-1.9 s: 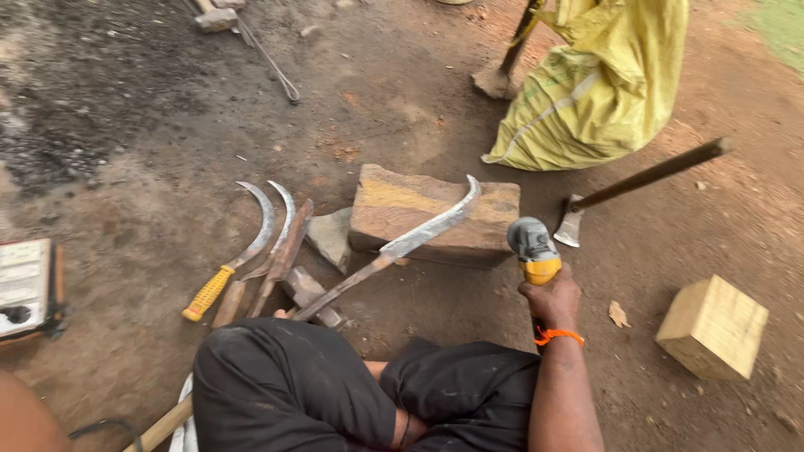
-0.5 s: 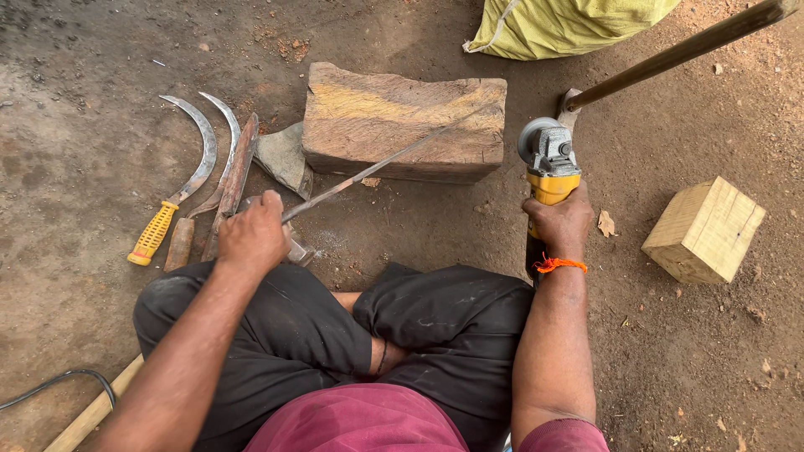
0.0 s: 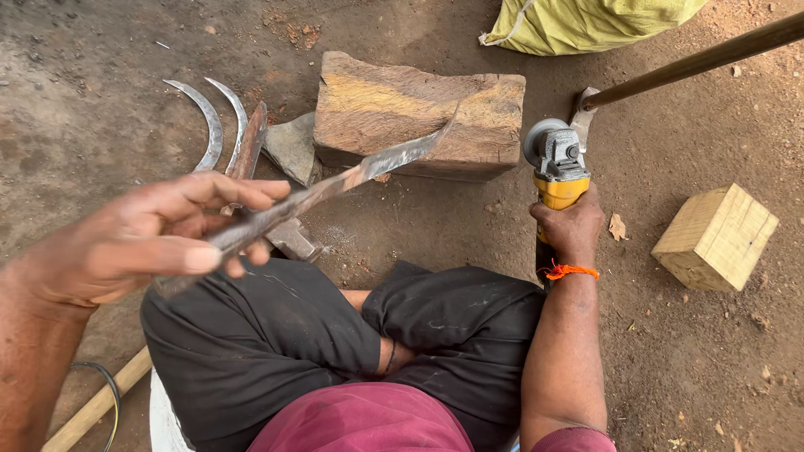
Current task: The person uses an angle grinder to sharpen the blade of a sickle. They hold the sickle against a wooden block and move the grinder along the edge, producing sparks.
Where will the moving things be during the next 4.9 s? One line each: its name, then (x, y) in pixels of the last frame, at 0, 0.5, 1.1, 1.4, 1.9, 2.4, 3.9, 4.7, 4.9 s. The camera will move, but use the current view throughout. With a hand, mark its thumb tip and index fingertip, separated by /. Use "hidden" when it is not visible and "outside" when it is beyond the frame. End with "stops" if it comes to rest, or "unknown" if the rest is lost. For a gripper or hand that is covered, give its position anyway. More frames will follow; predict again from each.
long hooked sickle with metal handle: (371, 167) (318, 113) (328, 145) (331, 147) (329, 155) (328, 125) (321, 140) stops
yellow and grey angle grinder: (562, 187) (547, 191) (540, 199) (548, 201) (549, 202) (554, 200) (537, 169) (519, 148) (517, 150)
left hand: (217, 257)/(260, 201) (105, 84)/(142, 99) (144, 129)/(185, 139) (140, 130)/(178, 130) (131, 133)/(172, 149) (134, 50)/(152, 50) (128, 107)/(159, 130) (142, 122)/(169, 137) (145, 120)/(164, 132)
right hand: (533, 205)/(571, 182) (525, 211)/(560, 188) (522, 221)/(553, 198) (529, 221)/(560, 201) (532, 227)/(560, 206) (529, 220)/(560, 197) (520, 191)/(546, 156) (508, 179)/(528, 141) (507, 179)/(528, 139)

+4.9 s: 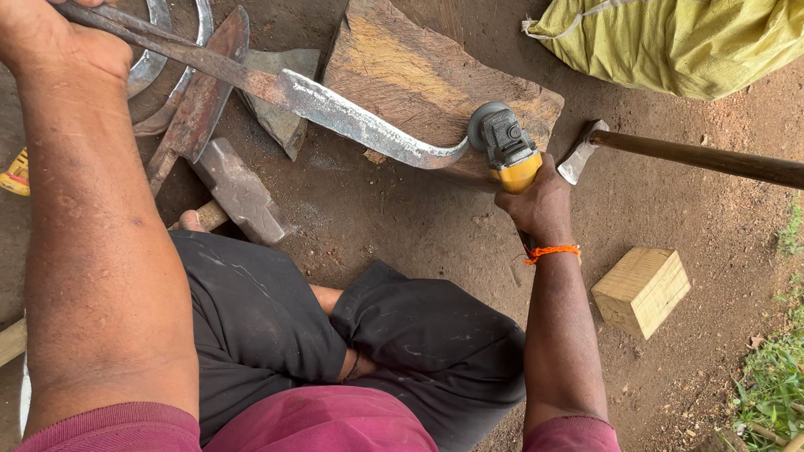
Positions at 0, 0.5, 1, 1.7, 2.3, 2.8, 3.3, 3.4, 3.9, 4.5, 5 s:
long hooked sickle with metal handle: (295, 92) (297, 96) (300, 92) (305, 94) (311, 92) (311, 94) (312, 90) (315, 93) stops
yellow and grey angle grinder: (518, 169) (516, 168) (509, 173) (517, 171) (508, 182) (505, 184) (498, 180) (504, 184) (490, 183) (498, 186) (489, 186)
left hand: outside outside/(37, 2) outside outside/(39, 0) outside/(53, 8) outside outside outside outside stops
right hand: (500, 197)/(530, 161) (498, 198)/(528, 164) (495, 201)/(524, 163) (495, 195)/(530, 155) (491, 206)/(521, 170) (484, 214)/(519, 178) (480, 210)/(514, 174) (481, 211)/(519, 173) (473, 212)/(508, 175) (474, 212)/(510, 179) (468, 212)/(500, 176)

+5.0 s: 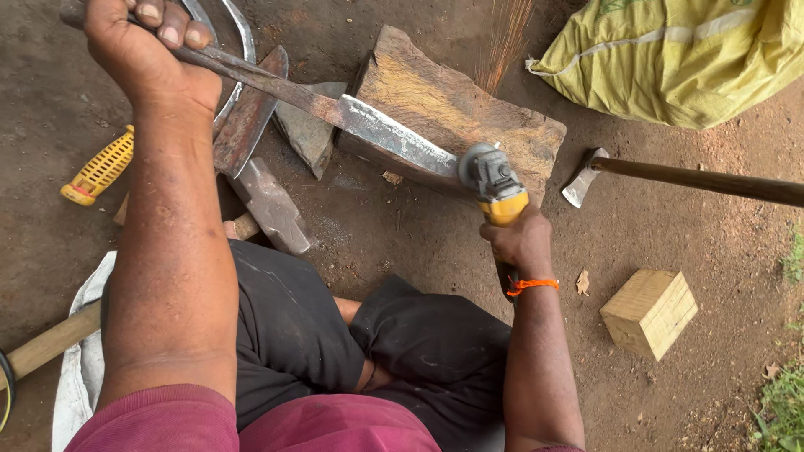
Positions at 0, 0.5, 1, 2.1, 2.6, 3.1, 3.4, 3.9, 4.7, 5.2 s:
yellow and grey angle grinder: (504, 206) (495, 198) (479, 190) (447, 163) (439, 159) (431, 155) (422, 153) (427, 157) (498, 200) (434, 156)
left hand: outside/(131, 13) outside/(137, 14) outside/(138, 17) outside/(141, 12) outside/(141, 11) outside/(142, 12) outside/(140, 13) outside/(150, 14) outside/(138, 20) outside/(128, 13)
right hand: (484, 230)/(514, 196) (476, 222)/(504, 189) (462, 216)/(487, 180) (429, 197)/(453, 156) (422, 195)/(445, 152) (414, 192)/(437, 147) (406, 191)/(431, 140) (412, 193)/(438, 147) (478, 225)/(510, 201) (421, 193)/(446, 146)

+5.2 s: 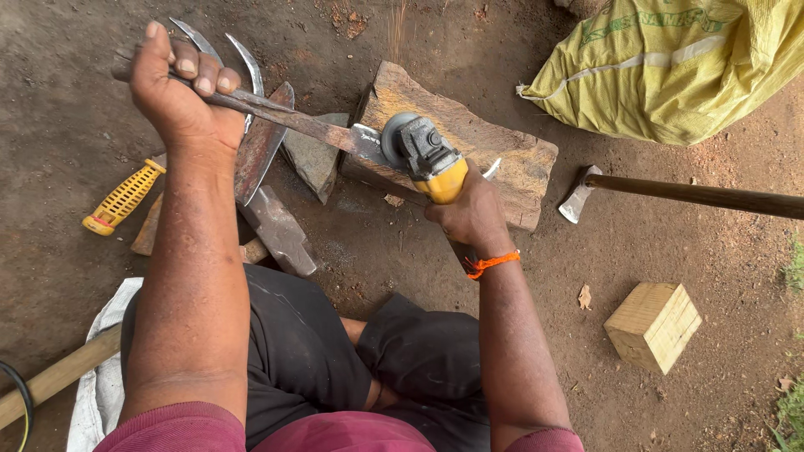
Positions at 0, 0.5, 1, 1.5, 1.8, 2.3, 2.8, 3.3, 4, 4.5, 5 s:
long hooked sickle with metal handle: (358, 142) (361, 141) (355, 139) (374, 151) (402, 226) (440, 266) (430, 269) stops
yellow and grey angle grinder: (443, 180) (486, 216) (528, 212) (571, 240) (583, 285) (591, 292) (575, 228) (561, 211) stops
left hand: (152, 27)/(173, 63) (148, 27)/(166, 61) (136, 32)/(154, 70) (110, 55)/(166, 94) (93, 285)/(222, 237) (351, 357)/(357, 316) (356, 366)/(349, 339) (359, 367)/(344, 349) (353, 363)/(344, 347) stops
right hand: (432, 214)/(454, 170) (470, 243)/(489, 207) (511, 236)/(538, 205) (543, 257)/(577, 237) (556, 301)/(595, 277) (564, 310)/(602, 285) (554, 256)/(583, 235) (541, 241)/(575, 223) (540, 240)/(574, 220) stops

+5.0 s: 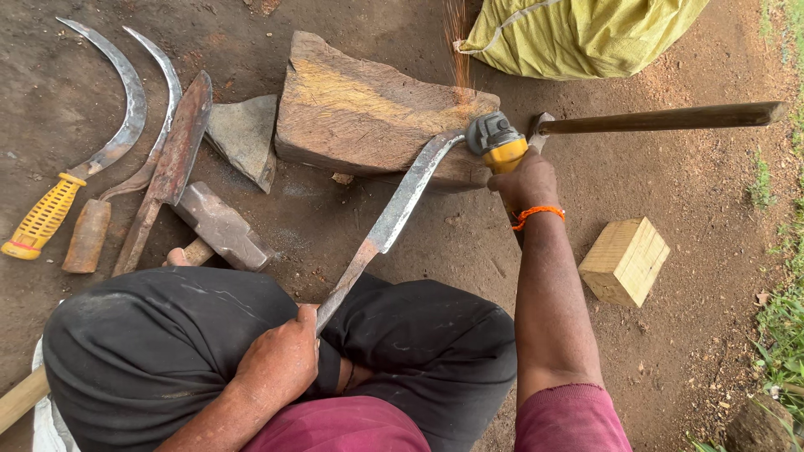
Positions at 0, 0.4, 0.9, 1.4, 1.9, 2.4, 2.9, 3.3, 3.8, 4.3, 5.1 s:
yellow and grey angle grinder: (505, 153) (503, 151) (489, 159) (480, 169) (454, 217) (448, 239) (453, 233) (465, 206) (454, 227) (478, 169) (461, 212)
right hand: (489, 188)/(519, 163) (486, 186)/(517, 160) (480, 191)/(510, 158) (474, 202)/(497, 167) (452, 248)/(464, 201) (450, 269)/(456, 214) (455, 264)/(457, 215) (465, 239)/(466, 192) (456, 259)/(463, 213) (472, 208)/(477, 172) (465, 239)/(469, 192)

